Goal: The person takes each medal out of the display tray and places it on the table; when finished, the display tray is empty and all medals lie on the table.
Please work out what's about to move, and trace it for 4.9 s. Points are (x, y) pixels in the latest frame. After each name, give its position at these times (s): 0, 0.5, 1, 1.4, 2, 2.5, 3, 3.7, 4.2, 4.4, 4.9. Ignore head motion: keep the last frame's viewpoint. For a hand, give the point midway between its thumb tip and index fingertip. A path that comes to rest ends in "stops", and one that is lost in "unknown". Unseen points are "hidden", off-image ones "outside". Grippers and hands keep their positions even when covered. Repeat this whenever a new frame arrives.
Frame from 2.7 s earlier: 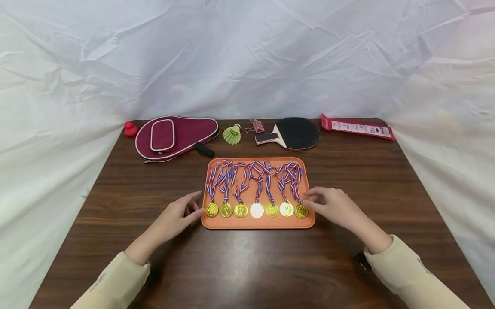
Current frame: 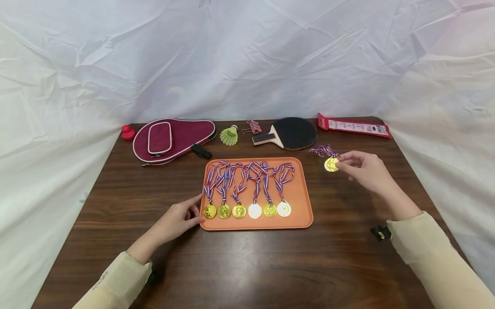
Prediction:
gold medal with striped ribbon: (332, 164) (330, 192) (328, 195) stops
gold medal with striped ribbon: (284, 209) (284, 209) (284, 209) (284, 209) (284, 209) (284, 209) (283, 210) (287, 205) (304, 186) (320, 177) (347, 169)
right hand: (341, 164) (337, 190) (335, 195) (337, 194) (303, 202) (290, 210) (289, 212) (293, 204) (313, 186) (329, 177) (357, 168)

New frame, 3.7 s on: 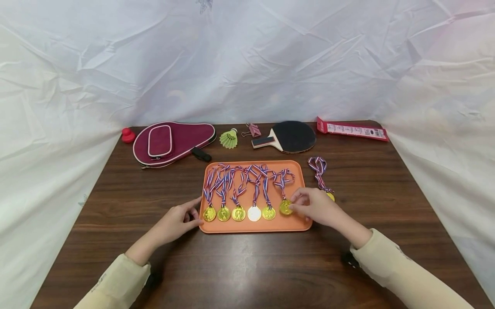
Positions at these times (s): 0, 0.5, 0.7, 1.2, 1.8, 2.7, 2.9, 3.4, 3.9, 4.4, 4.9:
gold medal with striped ribbon: (286, 207) (303, 188) (319, 180) (346, 171) (347, 191) (348, 195) stops
right hand: (293, 207) (312, 189) (328, 179) (355, 170) (356, 189) (360, 190) (357, 185) (314, 194) (285, 205) (276, 210) (272, 212)

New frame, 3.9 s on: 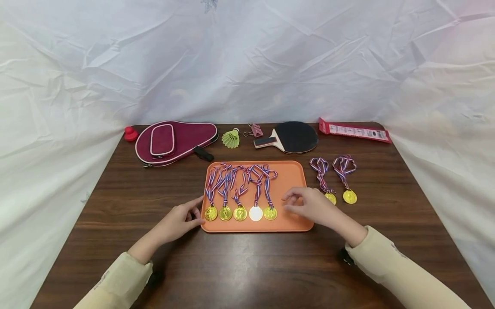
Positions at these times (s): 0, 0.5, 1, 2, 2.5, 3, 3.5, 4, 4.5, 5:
gold medal with striped ribbon: (270, 213) (270, 213) (269, 212) (273, 212) (273, 212) (275, 212) (275, 212) (282, 199) (325, 179) (363, 171)
right hand: (286, 206) (277, 210) (273, 212) (278, 214) (276, 212) (277, 214) (279, 212) (288, 197) (335, 178) (375, 170)

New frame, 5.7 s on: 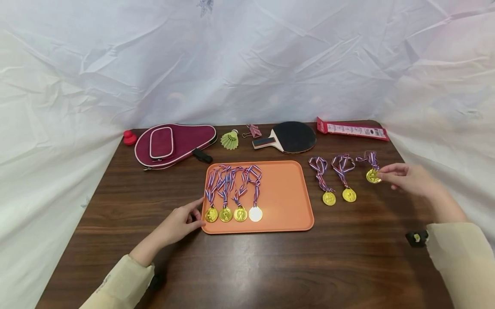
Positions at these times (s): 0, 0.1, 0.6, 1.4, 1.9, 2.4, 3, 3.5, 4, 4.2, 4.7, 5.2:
gold medal with striped ribbon: (374, 176) (374, 180) (373, 197) stops
right hand: (385, 175) (385, 179) (383, 194) (381, 196) (376, 179) (319, 192) (274, 212) (262, 212) (260, 216) (260, 216) (261, 215) (261, 209)

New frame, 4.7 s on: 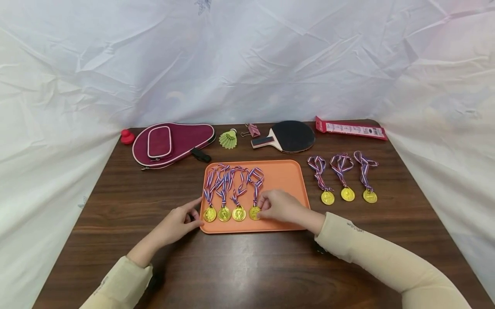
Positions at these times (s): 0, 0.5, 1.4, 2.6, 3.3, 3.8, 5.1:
gold medal with striped ribbon: (255, 213) (256, 208) (297, 187) (397, 166) hidden hidden (398, 196)
right hand: (260, 214) (260, 208) (303, 186) (407, 165) unknown

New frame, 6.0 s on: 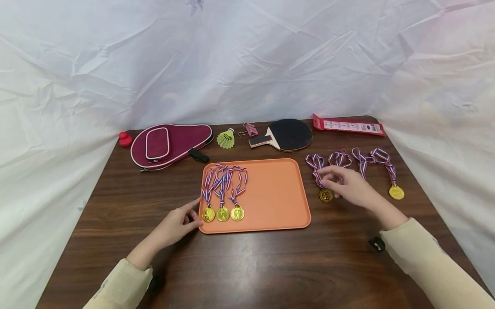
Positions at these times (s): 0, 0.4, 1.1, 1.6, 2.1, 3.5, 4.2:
gold medal with striped ribbon: (209, 215) (209, 215) (209, 215) (209, 215) (206, 214) (176, 211) (176, 217)
left hand: (202, 212) (202, 212) (202, 210) (207, 217) (204, 216) (172, 210) (174, 211)
right hand: (324, 178) (303, 176) stops

